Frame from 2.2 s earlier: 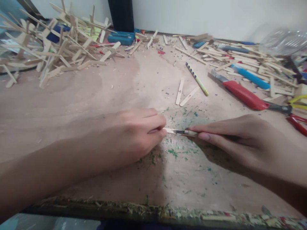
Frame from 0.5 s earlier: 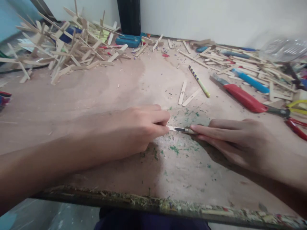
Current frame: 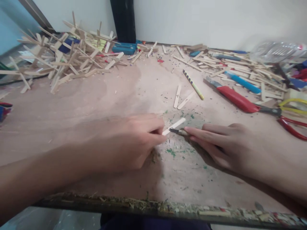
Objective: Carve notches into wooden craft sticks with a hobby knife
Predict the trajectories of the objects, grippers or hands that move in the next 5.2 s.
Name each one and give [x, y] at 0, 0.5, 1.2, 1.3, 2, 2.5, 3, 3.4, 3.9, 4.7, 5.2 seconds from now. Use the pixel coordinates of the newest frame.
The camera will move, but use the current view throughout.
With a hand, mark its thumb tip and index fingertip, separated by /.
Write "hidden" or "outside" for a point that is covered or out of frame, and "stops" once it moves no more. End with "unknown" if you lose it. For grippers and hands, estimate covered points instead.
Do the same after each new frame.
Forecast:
wooden craft stick: [173, 127] [170, 130] [171, 130] [171, 130] [171, 129] [167, 130] [170, 133] [174, 132] [171, 131] stops
left hand: [153, 139]/[157, 149] [174, 145]/[172, 114] [175, 149]/[173, 116] [175, 148]/[174, 116] [175, 148]/[174, 116] [176, 154]/[170, 114] [155, 119]/[163, 127] [146, 124]/[154, 133] [154, 124]/[156, 134] [154, 127]/[155, 136] [151, 127]/[156, 136]
right hand: [192, 138]/[182, 132] [193, 137]/[179, 136] [192, 133]/[180, 133] [195, 132]/[183, 132] [193, 135]/[184, 133] [193, 135]/[184, 134] [196, 135]/[184, 136] [198, 136]/[185, 133] unknown

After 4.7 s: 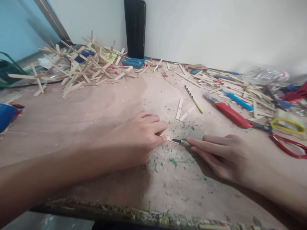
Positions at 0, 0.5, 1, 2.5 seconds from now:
left hand: [157, 137]/[158, 145] [154, 137]/[158, 146] [162, 135]/[161, 143] [168, 143]/[163, 146]
right hand: [195, 146]/[184, 145] [192, 150]/[183, 144] [200, 147]/[186, 139] [197, 141]/[185, 140]

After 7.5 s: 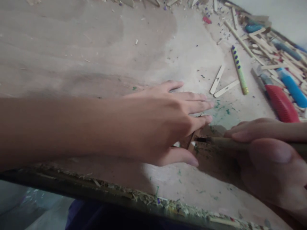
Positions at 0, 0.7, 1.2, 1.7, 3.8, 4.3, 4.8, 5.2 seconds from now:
wooden craft stick: [191, 141] [191, 139] [192, 141] [200, 135] [206, 137] [201, 138] [199, 134] [198, 134]
hobby knife: hidden hidden [257, 139] [301, 150] hidden hidden hidden hidden
left hand: [194, 163]/[204, 124] [194, 163]/[208, 129] [195, 163]/[216, 123] [188, 147]/[184, 144] [179, 128]/[174, 142] [192, 126]/[180, 133] [188, 127]/[177, 133] [185, 127]/[176, 133]

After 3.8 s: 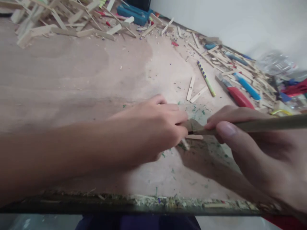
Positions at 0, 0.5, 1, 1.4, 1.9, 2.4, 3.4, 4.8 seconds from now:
wooden craft stick: [189, 136] [185, 137] [183, 134] [183, 134] [182, 133] [183, 134] [180, 134] [191, 128]
hobby knife: hidden hidden [232, 115] [228, 124] [228, 125] [228, 128] [223, 133] [249, 126]
left hand: [167, 132]/[165, 145] [177, 129]/[169, 136] [174, 130]/[166, 137] [172, 130]/[166, 136] [170, 131]/[168, 136] [170, 131]/[167, 136] [167, 130]/[164, 137] [174, 126]/[173, 134]

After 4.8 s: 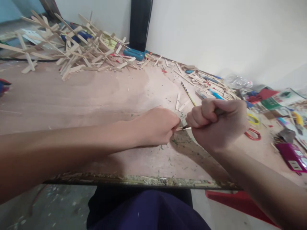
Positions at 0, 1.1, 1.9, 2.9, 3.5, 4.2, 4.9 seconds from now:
right hand: [215, 96]/[219, 121] [217, 88]/[226, 118] [214, 95]/[224, 123] [216, 101]/[225, 127] [217, 96]/[223, 116] [217, 101]/[223, 127] [214, 96]/[230, 117]

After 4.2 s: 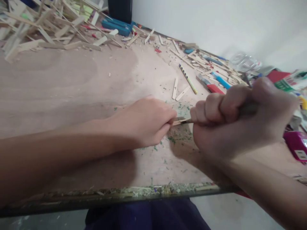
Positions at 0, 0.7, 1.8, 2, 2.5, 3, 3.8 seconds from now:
wooden craft stick: [178, 123] [179, 122] [183, 126] [182, 126] [183, 127] [181, 132] [178, 121]
hobby knife: [216, 115] [218, 113] [222, 107] [219, 108] [233, 106] [219, 111] [224, 108]
left hand: [165, 124]/[163, 130] [169, 123]/[163, 129] [172, 124]/[163, 131] [171, 124]/[163, 131] [169, 120]/[164, 129] [172, 119]/[165, 126] [165, 131]/[162, 143]
right hand: [239, 81]/[242, 122] [240, 70]/[250, 106] [262, 48]/[242, 108] [257, 49]/[244, 108] [241, 24]/[256, 111] [241, 58]/[245, 113] [213, 43]/[249, 112]

